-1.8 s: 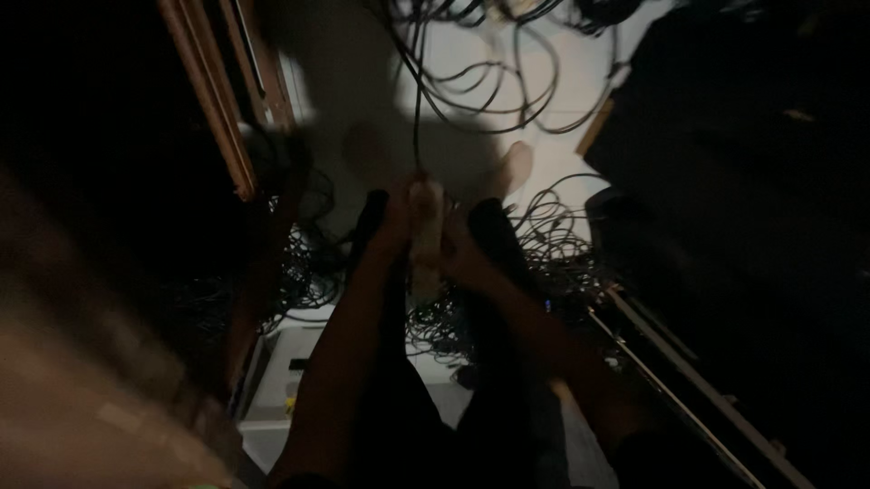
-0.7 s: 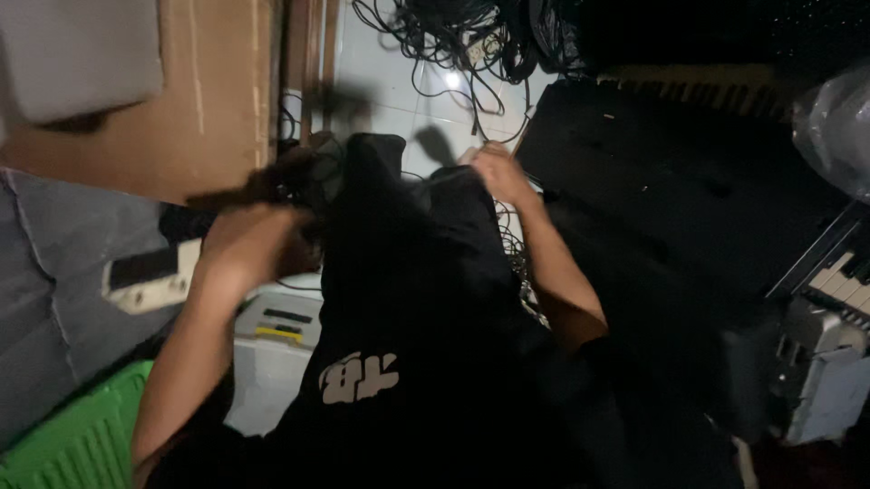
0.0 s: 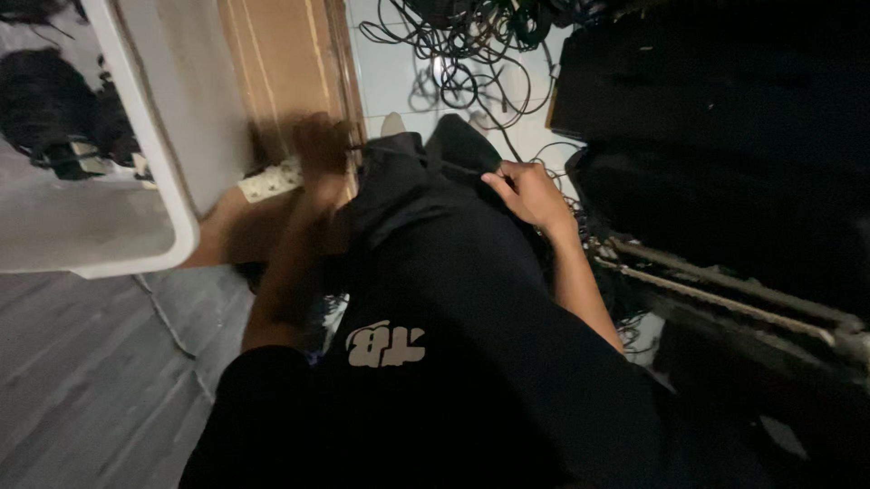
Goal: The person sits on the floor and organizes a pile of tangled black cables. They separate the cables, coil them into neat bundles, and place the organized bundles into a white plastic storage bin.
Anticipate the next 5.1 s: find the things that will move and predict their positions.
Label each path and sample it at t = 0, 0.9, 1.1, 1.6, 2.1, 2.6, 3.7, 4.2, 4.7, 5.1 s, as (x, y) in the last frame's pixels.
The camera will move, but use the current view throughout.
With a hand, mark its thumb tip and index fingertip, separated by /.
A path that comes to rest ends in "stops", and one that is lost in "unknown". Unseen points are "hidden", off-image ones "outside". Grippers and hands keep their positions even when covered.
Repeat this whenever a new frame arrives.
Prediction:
white power strip: (272, 181) (254, 226) stops
long black power strip cable: (435, 162) (429, 147) (459, 149) (445, 138) (498, 120) (498, 121) (535, 180) (511, 154) (489, 103) (528, 120)
left hand: (345, 123)/(332, 127) (393, 168)/(376, 158) (463, 168)/(453, 153) (387, 151)/(388, 146) (478, 83)/(473, 46) (474, 74)/(485, 6) (436, 119)/(423, 107) (415, 228)/(412, 179) (441, 160)/(425, 130) (410, 175)/(402, 153)
right hand: (485, 177)/(507, 189) (485, 155)/(488, 165) (463, 146)/(476, 156) (510, 107)/(517, 141) (449, 190)/(466, 190) (532, 128)/(543, 125) (610, 152)/(636, 153) (630, 97)/(638, 119) (575, 98)/(584, 125) (562, 95)/(554, 119)

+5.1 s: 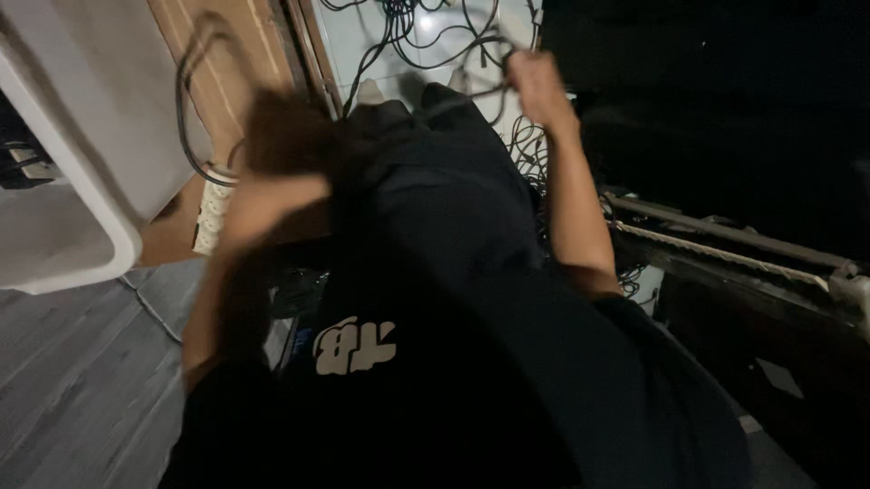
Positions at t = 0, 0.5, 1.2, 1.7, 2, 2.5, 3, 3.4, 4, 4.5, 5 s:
long black power strip cable: (476, 90) (465, 75) (401, 67) (409, 67) (403, 76) (367, 76) (486, 85) (452, 145) (405, 139) (347, 108) (308, 119)
left hand: (344, 162)/(331, 138) (470, 121)/(450, 68) (378, 103)/(381, 104) (372, 82)/(381, 78) (342, 89)/(347, 76) (237, 118)/(247, 98) (309, 132)/(310, 117) (435, 160)/(418, 153) (401, 156)/(390, 149) (324, 167)/(316, 135) (185, 182)/(183, 152)
right hand: (518, 57)/(514, 83) (478, 82)/(493, 95) (494, 78)/(498, 32) (440, 70)/(434, 99) (457, 84)/(462, 83) (497, 47)/(491, 46) (504, 92)/(501, 95) (472, 135)/(481, 139) (427, 122)/(448, 140) (457, 75)/(474, 109) (490, 79)/(488, 100)

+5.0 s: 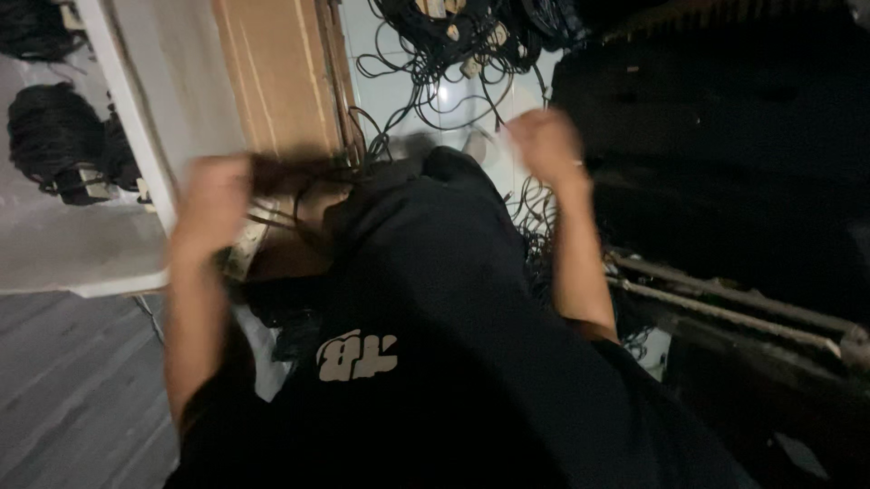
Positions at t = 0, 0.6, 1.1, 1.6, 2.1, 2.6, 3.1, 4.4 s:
long black power strip cable: (367, 156) (371, 154) (492, 236) (452, 166) (416, 147) (467, 188) (453, 183) (456, 148)
left hand: (258, 203)/(260, 177) (309, 236)/(335, 199) (342, 182)/(356, 162) (457, 176)/(460, 168) (337, 54)/(323, 43) (443, 191)/(416, 177) (442, 195)/(444, 162) (457, 168)/(455, 168)
right hand: (523, 131)/(520, 149) (403, 161)/(404, 153) (645, 155)/(652, 154) (451, 193)/(462, 185) (533, 210)/(529, 231) (498, 198)/(499, 208) (461, 198)/(465, 200) (469, 151)/(450, 141)

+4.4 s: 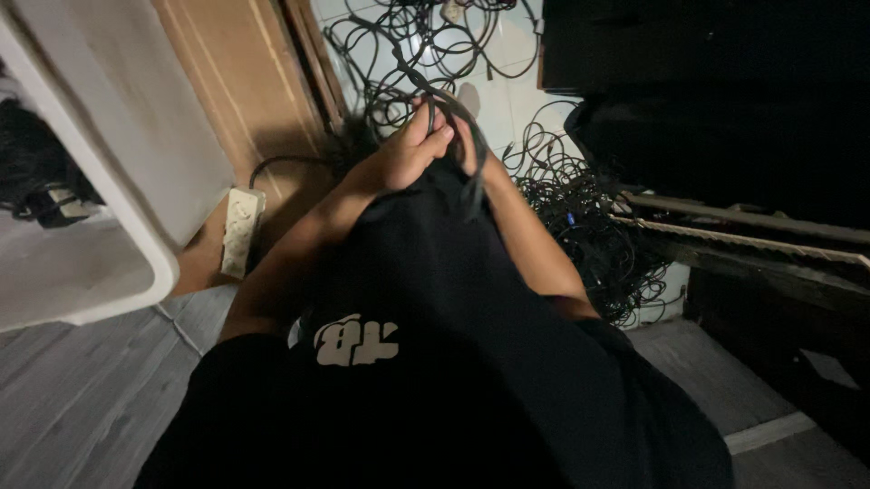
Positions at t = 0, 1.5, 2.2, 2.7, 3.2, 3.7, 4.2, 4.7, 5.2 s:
long black power strip cable: (442, 109) (340, 133) (423, 120) (473, 67) (522, 114) (519, 90) (558, 68) (505, 81) (528, 112)
left hand: (446, 132)/(444, 133) (305, 116)/(308, 112) (409, 122)/(406, 113) (355, 41)/(343, 25) (507, 133)/(482, 121) (449, 99)/(455, 94) (528, 92)/(537, 51) (425, 82)/(390, 88) (519, 125)/(491, 128)
right hand: (456, 111)/(434, 102) (388, 127)/(386, 148) (449, 139)/(447, 141) (569, 104)/(579, 123) (532, 111)/(529, 133) (537, 120)/(543, 111) (534, 97)/(525, 85) (578, 85)/(577, 94) (530, 108)/(537, 122)

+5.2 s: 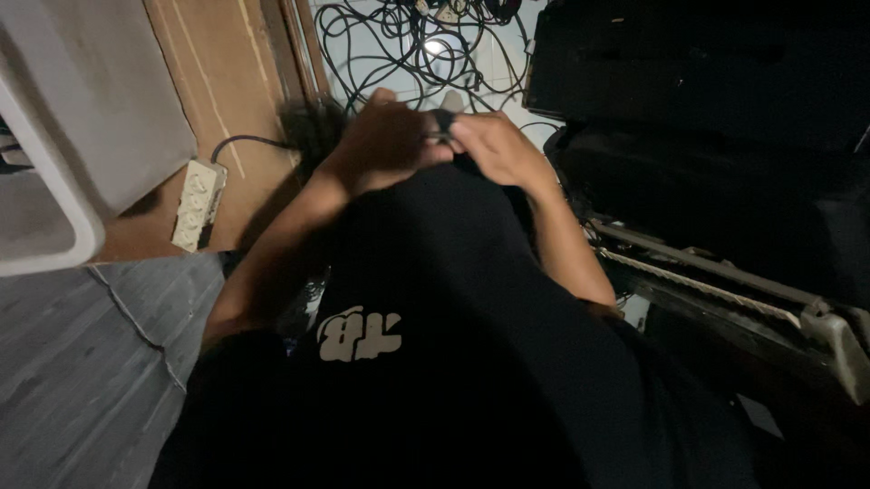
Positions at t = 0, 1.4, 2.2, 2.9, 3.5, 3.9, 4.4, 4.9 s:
white power strip: (197, 205) (197, 205) (197, 205) (197, 205) (171, 226) (234, 162) (350, 133) (439, 112)
long black power strip cable: (440, 134) (460, 115) (487, 136) (459, 96) (295, 122) (295, 122) (307, 91) (396, 56)
left hand: (442, 144)/(419, 143) (371, 115)/(367, 83) (360, 103)/(375, 90) (380, 126)/(367, 82) (203, 193)/(164, 191) (248, 170)/(217, 156) (352, 154)/(332, 115) (412, 152)/(409, 102)
right hand: (457, 129)/(467, 143) (512, 135)/(522, 156) (542, 115)/(546, 130) (559, 129)/(562, 132) (406, 127)/(403, 114) (316, 144)/(303, 132) (351, 109)/(359, 112) (490, 74)/(486, 81)

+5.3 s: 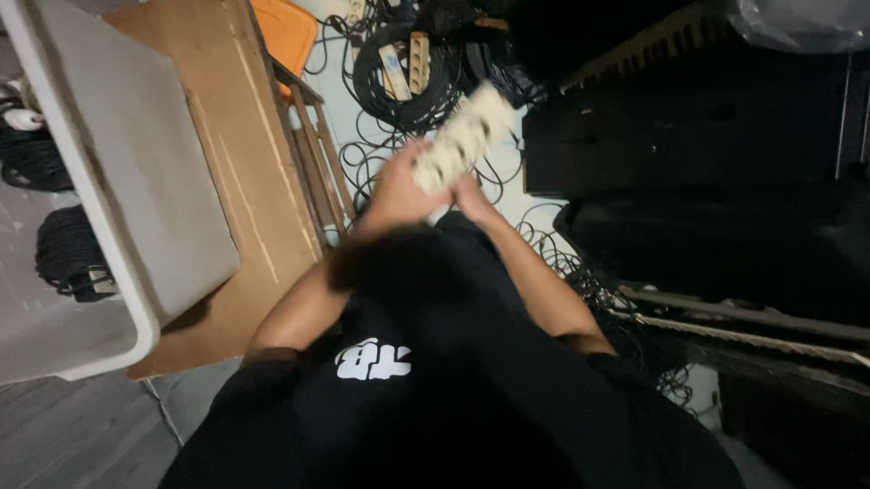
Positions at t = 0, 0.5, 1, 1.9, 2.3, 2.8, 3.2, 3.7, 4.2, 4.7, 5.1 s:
white power strip: (461, 139) (450, 163) (440, 206) (428, 197) (389, 162) (413, 175) (422, 194) (411, 135) (457, 221) (373, 117) (452, 218)
long black power strip cable: (387, 156) (442, 189) (470, 180) (456, 185) (433, 182) (433, 168) (440, 195) (426, 135) (464, 204) (386, 121) (457, 202)
left hand: (445, 189)/(429, 147) (413, 165)/(425, 145) (427, 195)/(425, 176) (410, 184)/(407, 161) (363, 172)/(365, 149) (389, 166)/(386, 136) (402, 179)/(403, 172) (388, 157)/(388, 124) (421, 184)/(442, 176) (334, 141)/(337, 102) (412, 197)/(433, 173)
right hand: (448, 165)/(440, 162) (455, 192)/(462, 183) (485, 152)/(486, 155) (438, 172)/(446, 201) (476, 213)/(489, 210) (438, 196)/(444, 205) (479, 196)/(501, 206) (453, 186)/(455, 216) (467, 149)/(492, 159) (482, 217)/(496, 234) (456, 143)/(471, 161)

